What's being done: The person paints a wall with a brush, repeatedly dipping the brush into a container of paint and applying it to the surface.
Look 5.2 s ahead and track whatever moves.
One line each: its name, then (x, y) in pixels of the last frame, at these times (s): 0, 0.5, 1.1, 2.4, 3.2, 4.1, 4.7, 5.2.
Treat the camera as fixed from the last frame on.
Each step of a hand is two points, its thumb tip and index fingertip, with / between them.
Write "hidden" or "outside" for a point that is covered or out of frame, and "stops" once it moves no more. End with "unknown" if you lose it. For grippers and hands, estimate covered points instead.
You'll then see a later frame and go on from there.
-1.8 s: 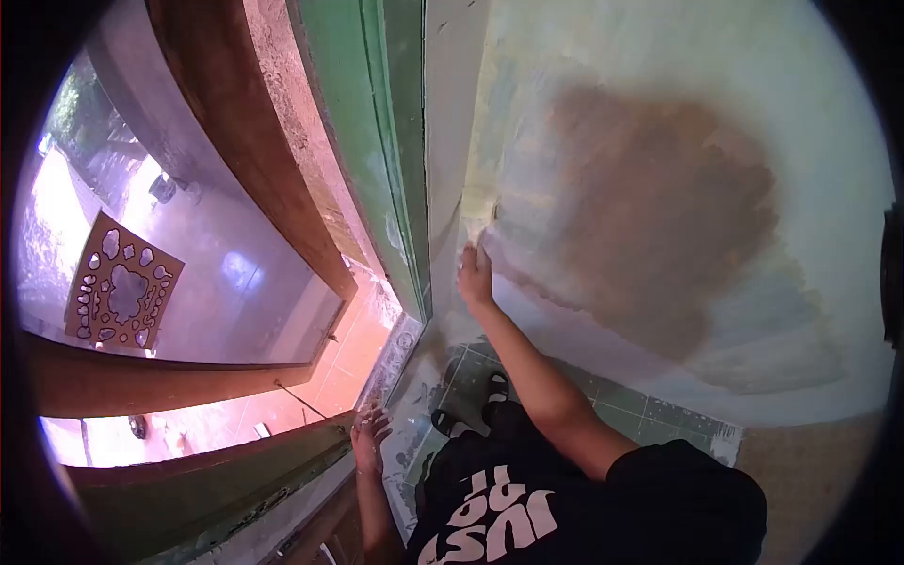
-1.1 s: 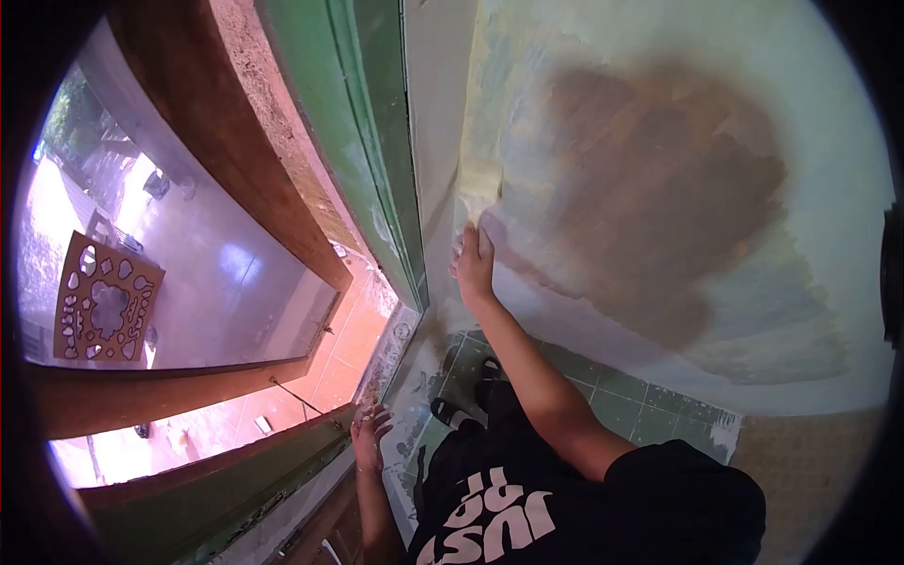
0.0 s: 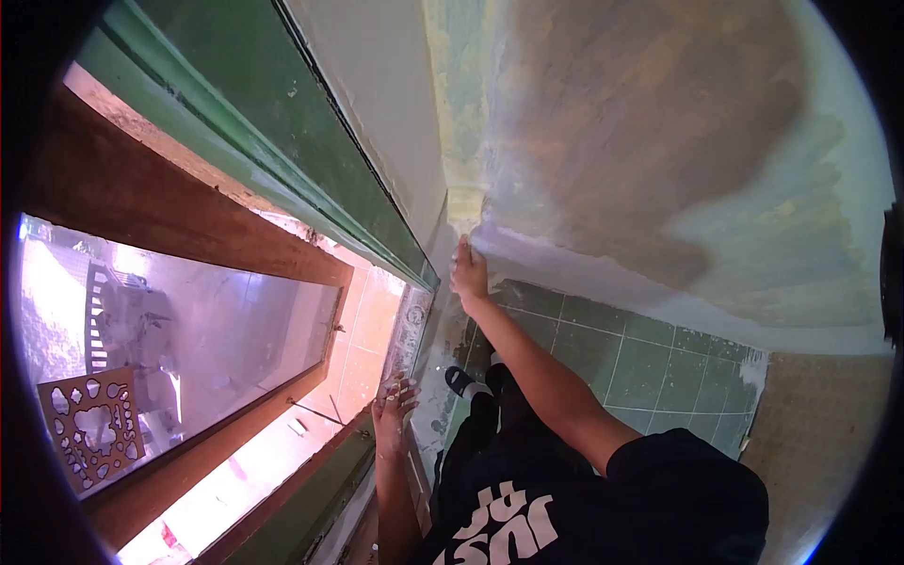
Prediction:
wide paintbrush coated in pale yellow paint: (465, 219) (459, 164) (444, 267) (556, 540) (549, 536) (559, 531) (564, 531) (567, 535)
left hand: (396, 388)/(402, 374) (394, 387)/(401, 372) (387, 419)/(391, 403) (626, 543)/(619, 537) (634, 544)/(628, 536) (627, 550)/(621, 543) (632, 547)/(625, 541) (634, 546)/(628, 540)
right hand: (463, 238)/(453, 259) (454, 206)/(449, 231) (449, 291)/(459, 314) (559, 539)/(556, 531) (549, 537)/(551, 529) (571, 522)/(564, 521) (574, 522)/(568, 521) (577, 527)/(572, 525)

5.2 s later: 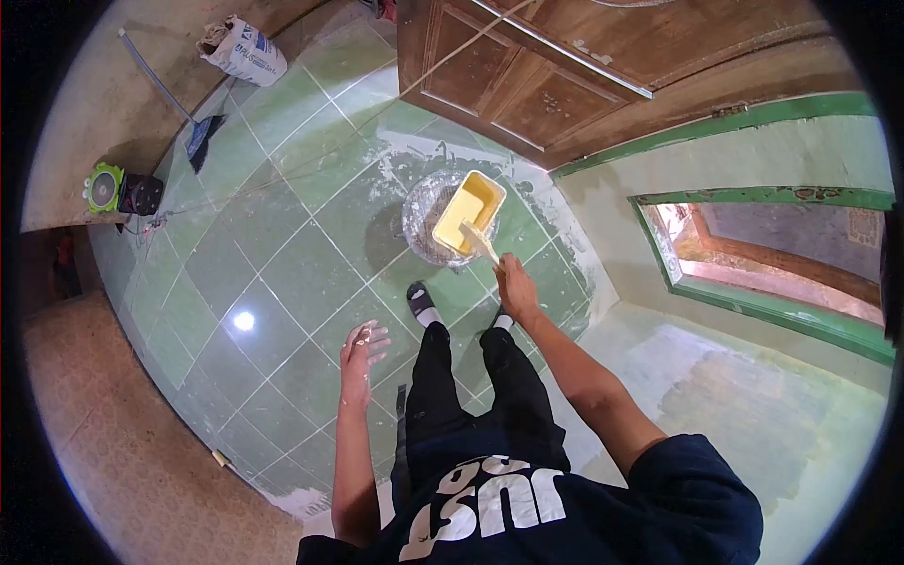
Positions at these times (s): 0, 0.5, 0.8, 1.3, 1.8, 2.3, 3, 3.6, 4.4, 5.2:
wide paintbrush coated in pale yellow paint: (482, 243) (486, 249) (484, 246) (482, 238) (477, 242) (492, 248) (696, 288) (752, 360) (761, 336) (757, 335)
left hand: (366, 330)/(375, 323) (372, 332)/(381, 324) (373, 332)/(381, 324) (367, 330)/(376, 322) (369, 326)/(379, 319) (382, 316)/(390, 309) (577, 278)/(574, 272) (726, 275)/(717, 275) (762, 244)/(754, 247) (761, 244)/(752, 247)
right hand: (497, 266)/(504, 262) (500, 273)/(508, 274) (497, 270)/(506, 270) (495, 262)/(503, 262) (495, 263)/(503, 261) (512, 268)/(521, 259) (690, 314)/(683, 314) (745, 363)/(737, 360) (759, 329)/(753, 326) (755, 328)/(751, 321)

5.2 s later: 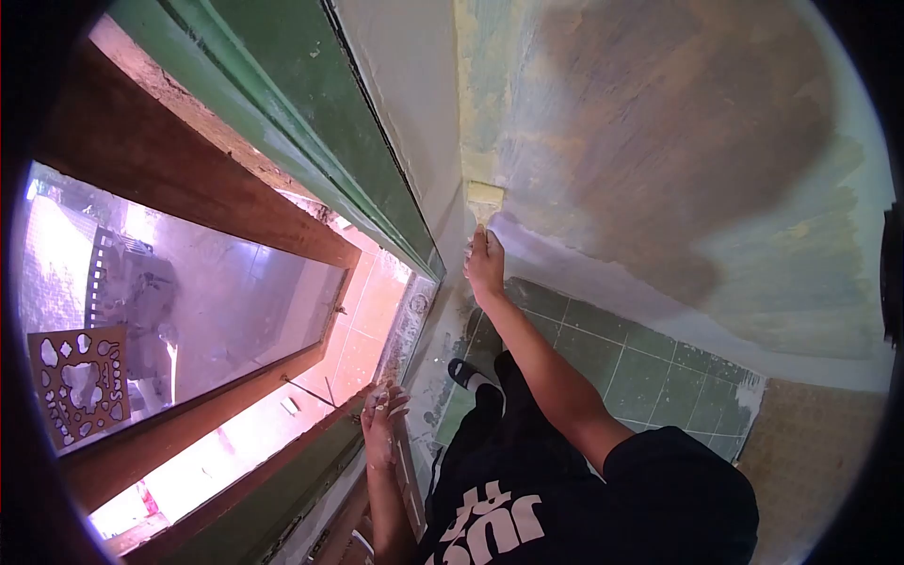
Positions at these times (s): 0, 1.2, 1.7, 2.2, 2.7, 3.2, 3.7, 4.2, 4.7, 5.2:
wide paintbrush coated in pale yellow paint: (483, 209) (480, 208) (475, 239) (473, 195) (474, 237) (499, 209) (476, 237) (485, 174) (480, 226) (482, 213)
left hand: (383, 396)/(391, 383) (397, 380)/(403, 365) (382, 385)/(388, 373) (375, 386)/(380, 372) (389, 388)/(395, 379) (389, 388)/(394, 376) (392, 385)/(396, 372) (386, 384)/(394, 371) (384, 395)/(388, 383) (389, 385)/(396, 371)
right hand: (477, 229)/(470, 245) (476, 228)/(468, 245) (472, 251)/(469, 264) (467, 231)/(461, 243) (470, 253)/(471, 261) (490, 239)/(482, 248) (473, 256)/(473, 261) (494, 210)/(496, 193) (482, 244)/(484, 234) (476, 224)/(470, 233)

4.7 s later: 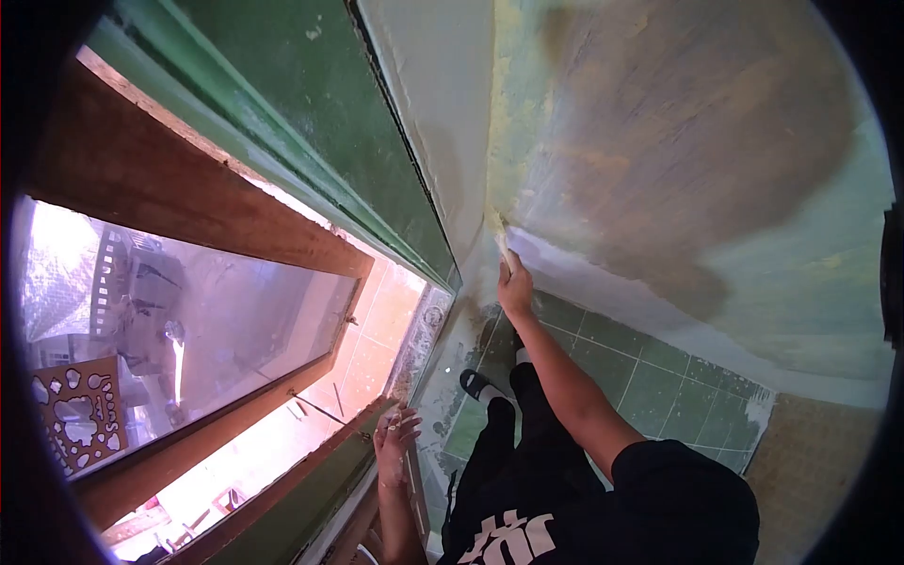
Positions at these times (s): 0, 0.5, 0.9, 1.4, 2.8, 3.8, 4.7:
wide paintbrush coated in pale yellow paint: (503, 242) (508, 230) (540, 135) (546, 99) (501, 216) (516, 150) (522, 247)
left hand: (398, 420)/(402, 406) (403, 412)/(411, 396) (395, 416)/(404, 396) (397, 416)/(404, 399) (406, 411)/(413, 400) (395, 431)/(403, 412) (424, 444)/(425, 431)
right hand: (504, 260)/(507, 250) (501, 241)/(493, 250) (539, 190)/(514, 209) (531, 167)/(505, 179) (492, 238)/(487, 253) (482, 186)/(467, 216) (516, 268)/(506, 281)

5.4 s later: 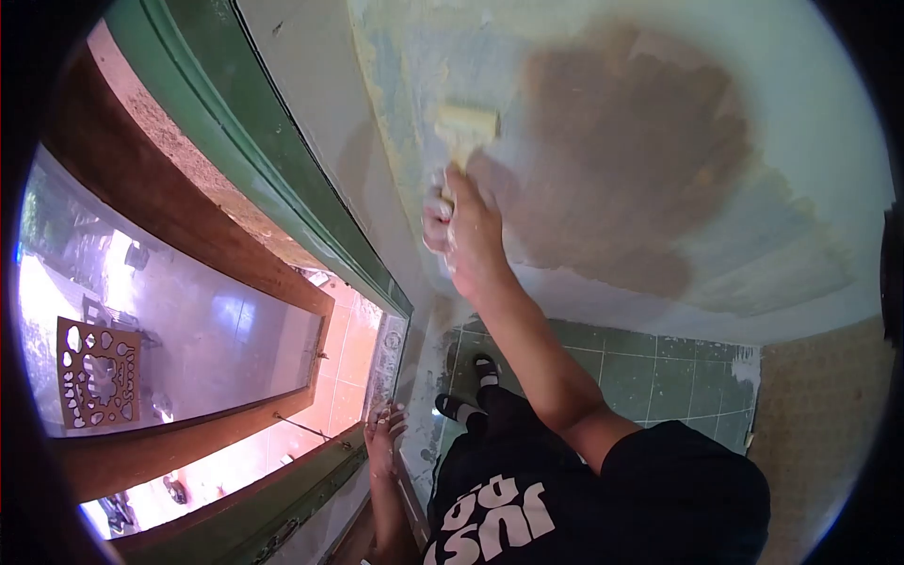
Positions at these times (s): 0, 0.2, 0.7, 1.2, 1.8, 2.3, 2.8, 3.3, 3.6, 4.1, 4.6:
wide paintbrush coated in pale yellow paint: (463, 138) (474, 68) (492, 236) (506, 266) (652, 75) (555, 230) (522, 284) (594, 190) (686, 103) (529, 251) (521, 269)
left hand: (386, 412)/(390, 400) (386, 407)/(392, 396) (407, 412)/(409, 403) (421, 397)/(424, 390) (430, 350)/(440, 342) (430, 345)/(438, 341) (438, 349)/(443, 345) (421, 349)/(431, 338) (419, 338)/(430, 328) (424, 336)/(431, 332) (433, 341)/(440, 335)
right hand: (450, 167)/(440, 188) (454, 108)/(443, 135) (483, 260)/(478, 271) (501, 282)/(496, 290) (656, 122)/(630, 130) (559, 253)/(544, 263) (523, 295)/(518, 305) (598, 218)/(587, 238) (685, 154)/(656, 165) (529, 273)/(518, 278) (522, 284)/(516, 291)

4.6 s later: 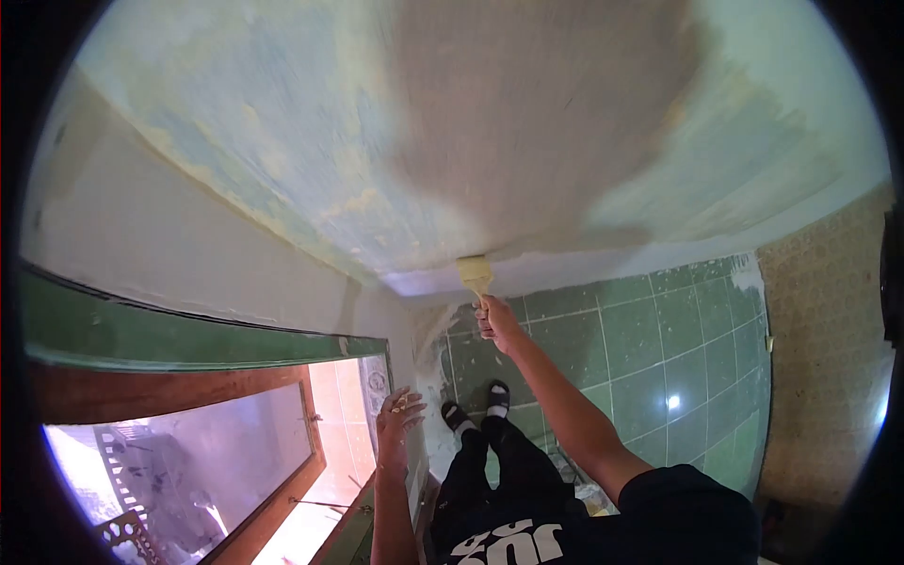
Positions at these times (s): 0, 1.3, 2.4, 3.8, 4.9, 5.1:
wide paintbrush coated in pale yellow paint: (477, 280) (448, 289) (359, 163) (250, 94) (303, 227) (130, 115)
left hand: (400, 403)/(408, 389) (373, 430)/(378, 415) (376, 436)/(385, 421) (375, 441)/(379, 424) (371, 446)/(379, 428) (368, 451)/(373, 431)
right hand: (483, 297)/(479, 307) (451, 305)/(447, 321) (378, 229)/(360, 244) (281, 176)/(261, 190) (314, 275)/(306, 286) (158, 234)/(159, 250)

